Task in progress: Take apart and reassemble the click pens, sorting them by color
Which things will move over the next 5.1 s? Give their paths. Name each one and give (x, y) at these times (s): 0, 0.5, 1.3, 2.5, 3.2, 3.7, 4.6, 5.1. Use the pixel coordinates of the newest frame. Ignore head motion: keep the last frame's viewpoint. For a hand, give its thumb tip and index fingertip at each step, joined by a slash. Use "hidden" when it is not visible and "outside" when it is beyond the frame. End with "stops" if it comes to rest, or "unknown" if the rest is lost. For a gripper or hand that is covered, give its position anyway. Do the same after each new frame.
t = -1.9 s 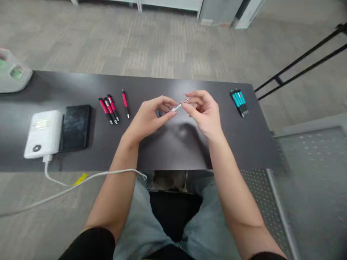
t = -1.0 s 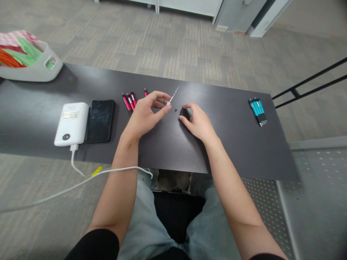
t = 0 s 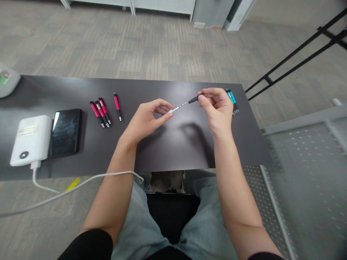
white click pen: (171, 111) (174, 113) (170, 114) (174, 113) (175, 112) (174, 112) (131, 103) (135, 108)
black grip section of white pen: (194, 100) (184, 109) (181, 113) (183, 112) (183, 112) (182, 112) (140, 97) (145, 104)
silver tip of white pen: (149, 110) (149, 110) (149, 110) (149, 110) (149, 110) (149, 110) (149, 110) (164, 106)
left hand: (174, 116)/(171, 112) (181, 117)/(174, 112) (182, 119)/(172, 113) (177, 115)/(175, 115) (173, 111)/(171, 119) (175, 113)/(172, 116) (135, 104)/(133, 106) (138, 108)/(138, 111)
right hand: (192, 91)/(194, 90) (183, 104)/(189, 104) (178, 110)/(185, 113) (180, 105)/(190, 121) (177, 113)/(182, 108) (178, 111)/(183, 113) (152, 119)/(145, 115) (159, 107)/(162, 106)

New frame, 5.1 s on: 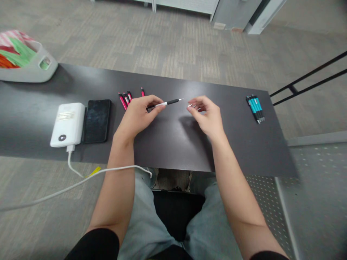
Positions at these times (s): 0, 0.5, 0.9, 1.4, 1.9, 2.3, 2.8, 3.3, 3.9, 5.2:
white click pen: (163, 105) (191, 110) (203, 112) (205, 113) (205, 113) (205, 112) (205, 114) (212, 115) (217, 115) (252, 108)
black grip section of white pen: (173, 102) (199, 108) (210, 112) (212, 114) (212, 112) (212, 112) (212, 113) (213, 108) (225, 110) (253, 117)
silver tip of white pen: (189, 106) (207, 108) (215, 113) hidden hidden hidden hidden (214, 104) (231, 106) hidden
left hand: (167, 105)/(164, 108) (192, 110)/(186, 112) (202, 113)/(196, 114) (203, 116)/(197, 115) (202, 114)/(197, 117) (199, 113)/(196, 115) (201, 114)/(196, 115) (207, 121)/(203, 120) (207, 123)/(204, 120) (204, 121)/(199, 120)
right hand: (184, 106)/(186, 105) (203, 107)/(206, 107) (210, 108)/(212, 115) (212, 106)/(216, 118) (215, 104)/(217, 116) (214, 103)/(216, 116) (212, 103)/(216, 116) (205, 111)/(207, 112) (217, 110)/(217, 109) (253, 119)/(252, 121)

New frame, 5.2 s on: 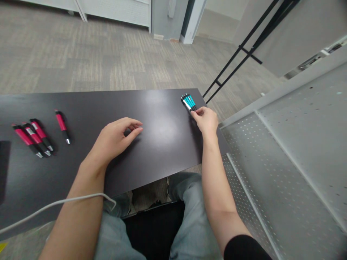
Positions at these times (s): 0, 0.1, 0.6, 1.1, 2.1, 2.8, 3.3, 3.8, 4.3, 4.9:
red click pen: (41, 134) (41, 134) (41, 134) (41, 134) (53, 129) (39, 102) (131, 117) (129, 125) (131, 121) (132, 122)
black grip section of red pen: (47, 143) (47, 143) (47, 143) (47, 143) (60, 141) (54, 126) (113, 115) (119, 119) (118, 116) (123, 118)
left hand: (144, 129)/(142, 129) (144, 129)/(142, 129) (144, 129)/(142, 130) (131, 124)/(133, 123) (58, 131)/(49, 120) (60, 108)/(59, 113) (133, 114)/(127, 114) (107, 102)/(127, 107) (102, 96)/(119, 112) (112, 95)/(126, 107)
right hand: (193, 113)/(193, 115) (192, 113)/(193, 115) (192, 113)/(193, 115) (182, 111)/(185, 111) (131, 132)/(136, 135) (129, 131)/(135, 132) (136, 116)/(148, 117) (128, 116)/(135, 132) (124, 123)/(131, 126) (127, 122)/(134, 126)

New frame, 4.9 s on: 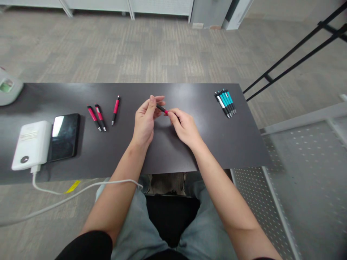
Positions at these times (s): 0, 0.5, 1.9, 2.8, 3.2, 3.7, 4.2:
red click pen: (167, 113) (183, 112) (167, 110) (164, 111) (161, 110) (166, 113) (165, 114)
black grip section of red pen: (160, 108) (175, 105) (160, 103) (158, 103) (155, 101) (160, 106) (160, 106)
left hand: (154, 86)/(162, 98) (148, 100)/(148, 101) (164, 91)/(165, 102) (159, 91)/(163, 101) (158, 91)/(160, 98) (165, 93)/(158, 104) (167, 95)/(159, 105)
right hand: (162, 113)/(166, 117) (176, 111)/(179, 113) (162, 109)/(161, 114) (158, 107)/(162, 117) (159, 106)/(159, 114) (154, 110)/(165, 112) (155, 110)/(164, 116)

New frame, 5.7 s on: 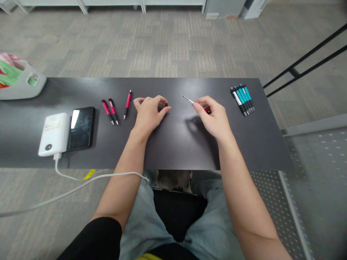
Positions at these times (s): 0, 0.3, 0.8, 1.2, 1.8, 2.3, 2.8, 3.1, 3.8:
red click pen: (206, 109) (206, 110) (203, 111) (202, 112) (201, 112) (200, 113) (204, 110) (207, 110) (204, 111)
white ink refill: (189, 100) (189, 101) (185, 102) (185, 104) (183, 105) (182, 107) (186, 103) (190, 102) (186, 103)
small metal spring: (185, 97) (185, 99) (181, 100) (180, 102) (179, 104) (178, 105) (168, 98) (170, 103) (170, 108)
left hand: (170, 109)/(167, 105) (166, 118)/(167, 104) (169, 115)/(167, 109) (168, 114)/(168, 109) (165, 114)/(167, 108) (171, 114)/(170, 102) (169, 96)/(167, 100) (169, 103)/(167, 104) (172, 111)/(173, 107)
right hand: (189, 105)/(193, 108) (188, 106)/(193, 109) (187, 107)/(190, 110) (186, 108)/(189, 111) (186, 109)/(188, 112) (185, 111)/(186, 113) (189, 107)/(191, 110) (192, 106)/(194, 108) (190, 108)/(191, 110)

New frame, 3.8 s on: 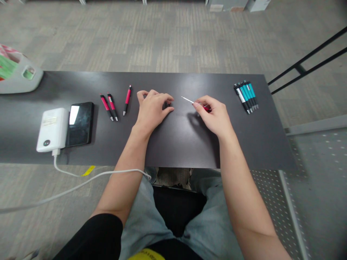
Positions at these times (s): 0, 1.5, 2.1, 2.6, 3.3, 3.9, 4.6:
red click pen: (206, 108) (203, 109) (206, 107) (201, 102) (195, 107) (193, 109) (195, 107)
white ink refill: (188, 100) (180, 93) (177, 113) (184, 115) (173, 109) stops
left hand: (173, 108)/(175, 104) (174, 80)/(166, 87) (178, 112)/(177, 100) (188, 118)/(188, 107) (175, 115)/(178, 107) (175, 111)/(179, 108) (171, 109)/(171, 109)
right hand: (191, 104)/(193, 107) (185, 105)/(189, 107) (189, 103)/(192, 106) (192, 103)/(191, 103) (189, 110)/(193, 108) (187, 111)/(188, 109) (189, 110)/(190, 108)

